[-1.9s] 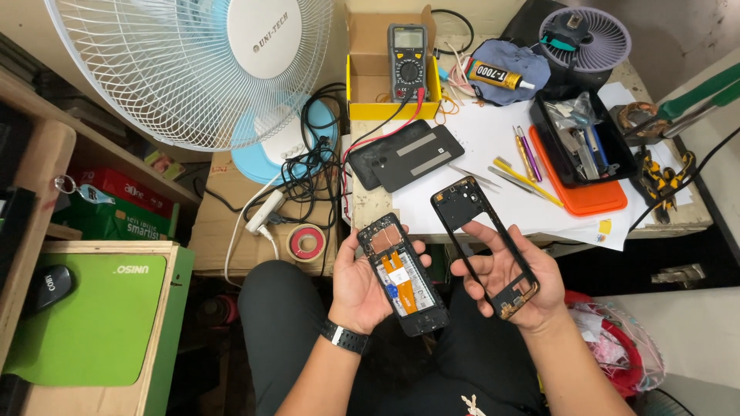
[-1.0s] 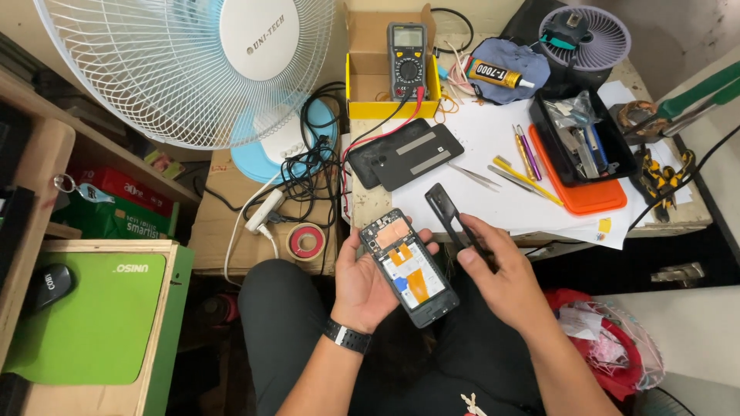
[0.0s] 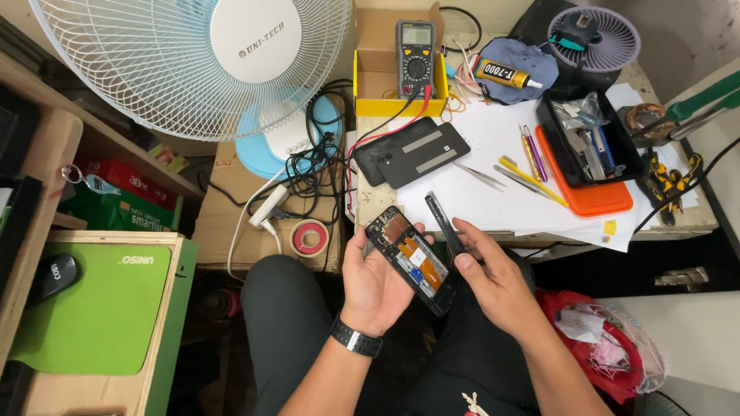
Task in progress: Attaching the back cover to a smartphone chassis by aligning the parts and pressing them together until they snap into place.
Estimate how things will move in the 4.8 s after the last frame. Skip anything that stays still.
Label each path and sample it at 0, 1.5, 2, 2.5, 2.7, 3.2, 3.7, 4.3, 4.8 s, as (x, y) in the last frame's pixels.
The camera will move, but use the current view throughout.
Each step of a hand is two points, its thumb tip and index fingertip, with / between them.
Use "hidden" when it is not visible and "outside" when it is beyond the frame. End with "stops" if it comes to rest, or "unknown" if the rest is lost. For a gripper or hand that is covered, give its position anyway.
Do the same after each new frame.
smartphone chassis with exposed battery: (412, 261) (408, 259) (409, 257) (412, 256) (413, 257) (413, 264) (428, 304) stops
black phone back cover frame: (453, 242) (438, 247) (417, 252) (414, 254) (415, 255) (414, 263) (428, 304) stops
left hand: (361, 224)/(412, 217) (361, 226)/(415, 210) (361, 233)/(408, 208) (369, 234)/(403, 207) (368, 233)/(401, 206) (372, 230)/(402, 213) (409, 246)/(430, 264) (412, 244)/(411, 273) (409, 242)/(415, 268)
right hand: (462, 254)/(457, 221) (447, 265)/(435, 219) (419, 276)/(403, 237) (414, 282)/(398, 245) (411, 285)/(396, 246) (408, 295)/(399, 256) (438, 243)/(431, 258) (448, 244)/(437, 252) (453, 252)/(452, 270)

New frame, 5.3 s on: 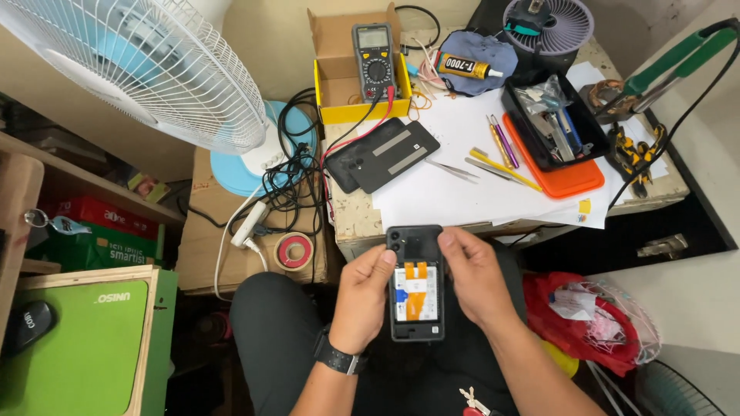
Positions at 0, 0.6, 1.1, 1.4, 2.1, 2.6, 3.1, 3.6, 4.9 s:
smartphone chassis with exposed battery: (416, 284) (418, 278) (424, 250) (410, 244) (407, 225) (409, 209) (411, 208) (403, 211) (378, 238)
black phone back cover frame: (416, 284) (418, 278) (424, 250) (410, 244) (407, 225) (409, 209) (411, 208) (403, 211) (382, 234)
left hand: (393, 252)/(404, 266) (396, 254)/(408, 265) (398, 253)/(413, 248) (392, 251)/(405, 244) (391, 251)/(404, 244) (401, 256)/(411, 252) (397, 251)/(409, 241) (391, 246)/(403, 244) (351, 228)/(352, 216)
right hand: (440, 236)/(432, 254) (436, 243)/(427, 256) (446, 239)/(434, 245) (439, 240)/(427, 247) (440, 243)/(427, 258) (443, 236)/(422, 240) (438, 254)/(426, 251) (425, 260)/(420, 248) (423, 273)/(427, 262)

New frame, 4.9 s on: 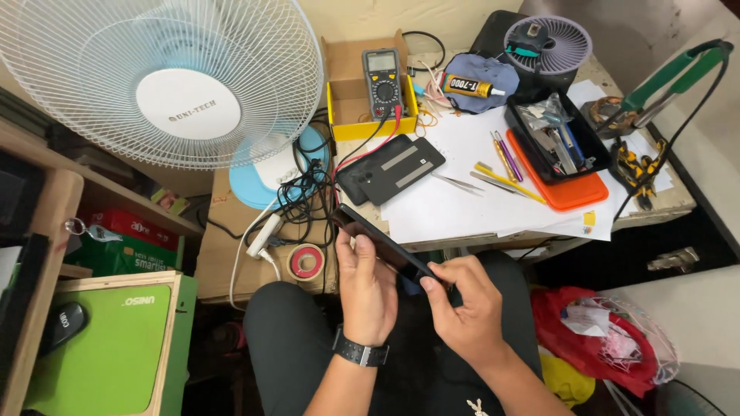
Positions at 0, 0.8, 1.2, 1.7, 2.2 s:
smartphone chassis with exposed battery: (385, 246) (412, 250) (446, 250) (444, 255) (425, 270)
black phone back cover frame: (388, 243) (412, 250) (443, 250) (441, 255) (423, 270)
left hand: (360, 237)/(361, 226) (389, 249)/(379, 233) (446, 278)/(432, 227) (449, 273)/(439, 233) (412, 268)/(419, 243)
right hand: (427, 280)/(431, 269) (437, 251)/(439, 232) (464, 223)/(457, 222) (461, 228)/(457, 236) (448, 254)/(444, 223)

